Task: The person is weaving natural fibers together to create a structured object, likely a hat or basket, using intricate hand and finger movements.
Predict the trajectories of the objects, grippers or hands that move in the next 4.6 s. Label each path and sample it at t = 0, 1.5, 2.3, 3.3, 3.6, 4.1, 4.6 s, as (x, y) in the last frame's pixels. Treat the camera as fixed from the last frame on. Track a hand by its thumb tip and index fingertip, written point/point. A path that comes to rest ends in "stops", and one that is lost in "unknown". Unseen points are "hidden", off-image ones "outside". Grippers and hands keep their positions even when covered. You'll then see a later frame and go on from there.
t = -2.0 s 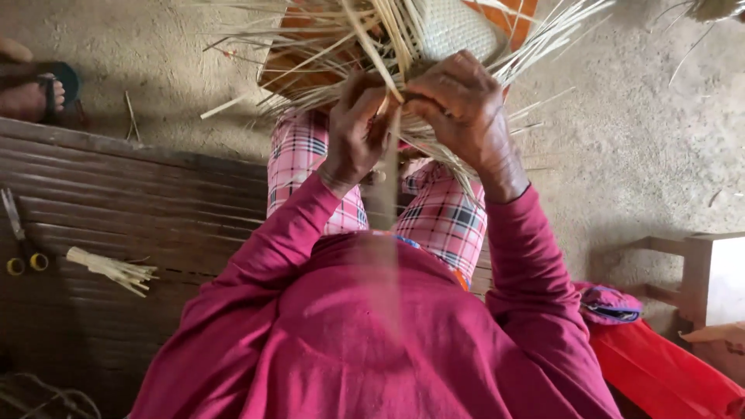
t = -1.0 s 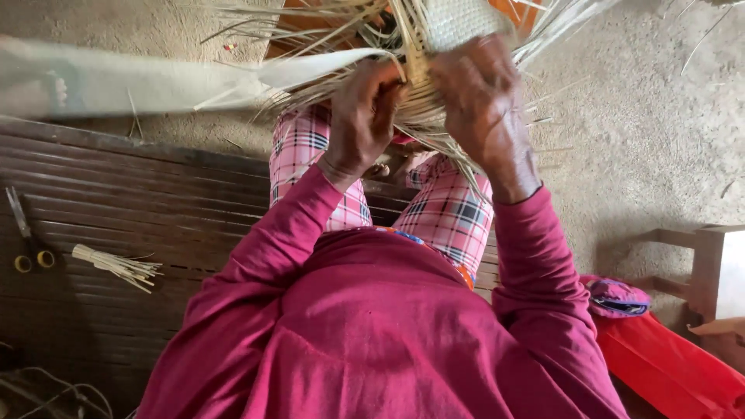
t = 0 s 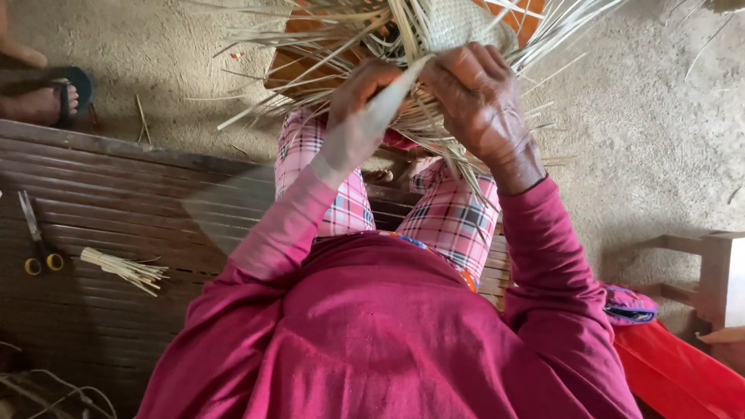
left hand: (411, 97)/(410, 85) (415, 73)/(404, 76) (423, 85)/(419, 70) (415, 73)/(419, 58) (422, 72)/(416, 53) (422, 64)/(416, 61) (423, 64)/(428, 60)
right hand: (428, 68)/(415, 64) (456, 37)/(461, 50) (437, 49)/(449, 58) (413, 65)/(429, 52) (432, 45)/(418, 45) (453, 46)/(457, 56) (425, 56)/(438, 64)

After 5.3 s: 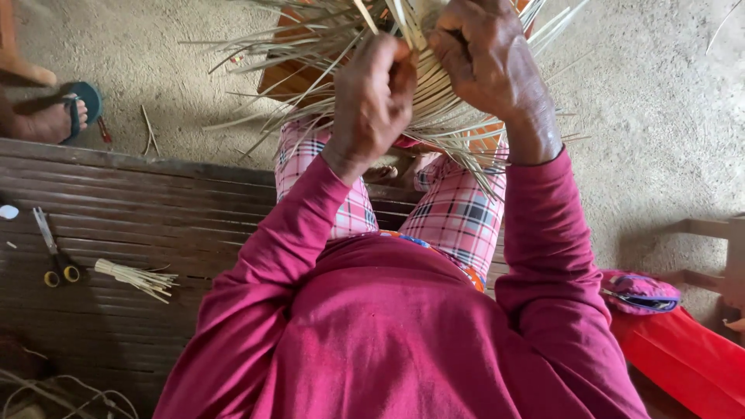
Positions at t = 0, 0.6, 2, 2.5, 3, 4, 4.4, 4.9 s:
left hand: (412, 59)/(408, 61) (420, 63)/(416, 46) (419, 49)/(409, 33) (420, 51)/(413, 38) (422, 37)/(409, 23) (418, 33)/(410, 29) (415, 36)/(418, 27) (415, 22)/(414, 16)
right hand: (432, 29)/(447, 41) (426, 31)/(432, 32) (423, 29)/(429, 20) (430, 25)/(430, 21) (438, 13)/outside (434, 9)/(446, 5) (421, 35)/(426, 23) outside

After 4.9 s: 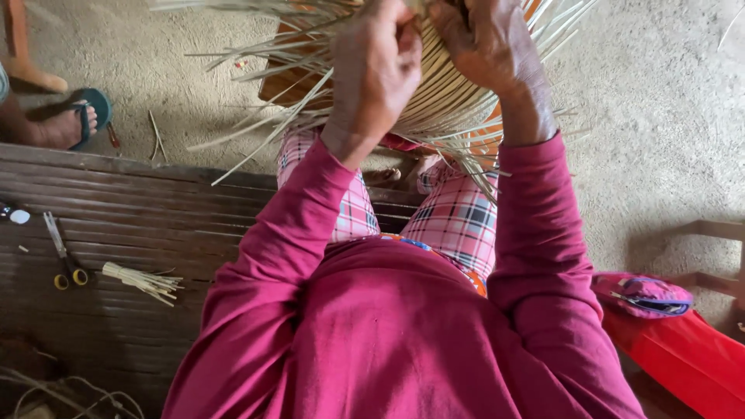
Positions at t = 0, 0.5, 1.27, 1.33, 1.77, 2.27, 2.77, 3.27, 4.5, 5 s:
left hand: (412, 27)/(410, 20) (411, 34)/(416, 18) (421, 21)/(406, 5) (419, 25)/(409, 8) (421, 20)/(410, 9) (413, 15)/(410, 12) (427, 12)/(416, 10) (416, 7)/outside (414, 1)/outside (421, 3)/outside
right hand: (432, 0)/(448, 2) (421, 24)/(424, 5) outside/(449, 3) (424, 8)/(437, 2) (440, 10)/(434, 18) outside (434, 3)/(440, 6) outside unknown

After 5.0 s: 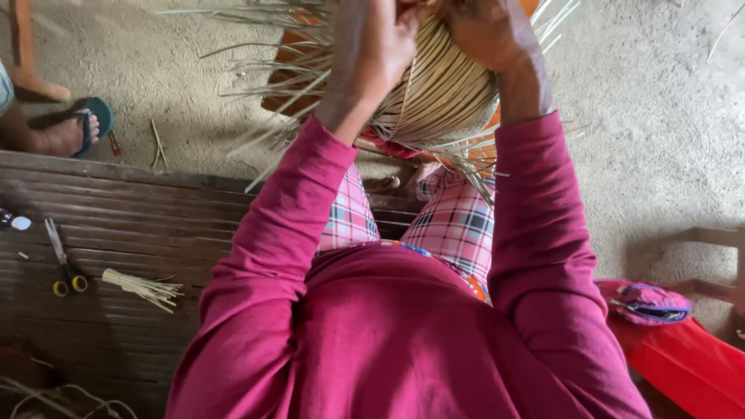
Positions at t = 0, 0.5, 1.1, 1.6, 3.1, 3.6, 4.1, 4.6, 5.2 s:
partly woven straw basket: (433, 72) (431, 68) (434, 67) (442, 76) (447, 81) (445, 79) (445, 79) (446, 80) (450, 83)
left hand: (421, 6)/outside (405, 3)/outside outside outside (398, 25)/(386, 36) (405, 12)/(391, 33) (422, 14)/(405, 30) (433, 16)/(434, 1) (430, 27)/(436, 16)

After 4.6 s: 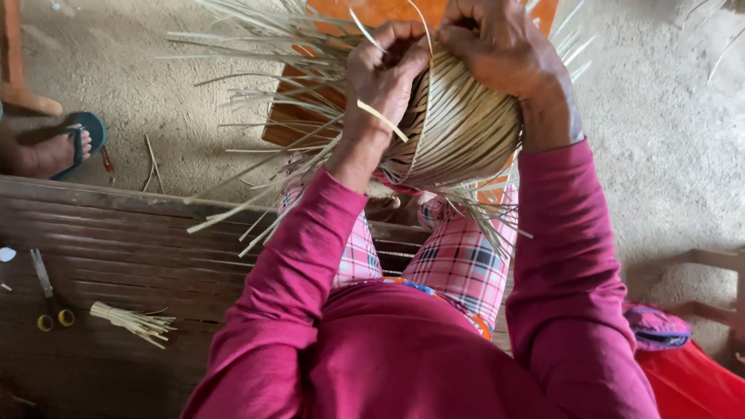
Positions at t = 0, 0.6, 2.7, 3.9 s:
partly woven straw basket: (442, 109) (446, 109) (467, 122) (427, 100)
left hand: (429, 49)/(430, 35) (427, 62)/(432, 52) (423, 142)/(415, 158) (407, 124)/(407, 117)
right hand: (447, 39)/(449, 42) (551, 19)/(553, 17) unknown

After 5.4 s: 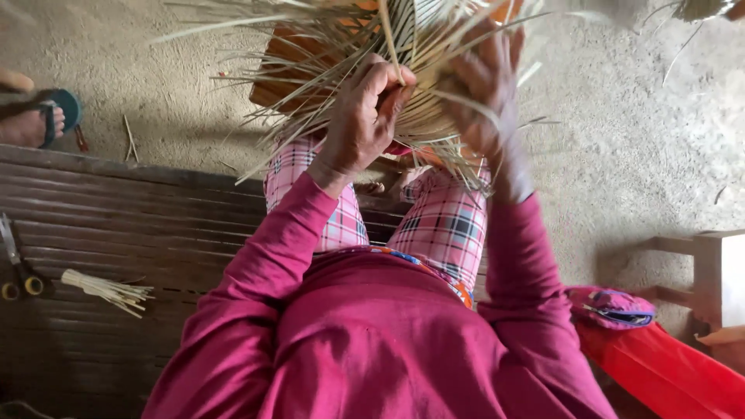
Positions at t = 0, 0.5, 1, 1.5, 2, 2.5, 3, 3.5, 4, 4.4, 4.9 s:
left hand: (409, 89)/(410, 84) (405, 90)/(411, 80) (412, 86)/(419, 81) (413, 85)/(408, 48) (417, 81)/(423, 67) (417, 81)/(409, 60) (419, 73)/(418, 63) (424, 74)/(425, 65) (417, 74)/(420, 68) (427, 68)/(429, 42) (425, 65)/(429, 54)
right hand: (436, 70)/(444, 62) (408, 85)/(417, 74) (421, 97)/(418, 107) (403, 44)/(403, 50) (425, 77)/(424, 80) (409, 35)/(414, 37) (480, 31)/(477, 41) (430, 69)/(428, 83) (414, 34)/(427, 31) (482, 28)/(483, 30) (430, 70)/(434, 84)

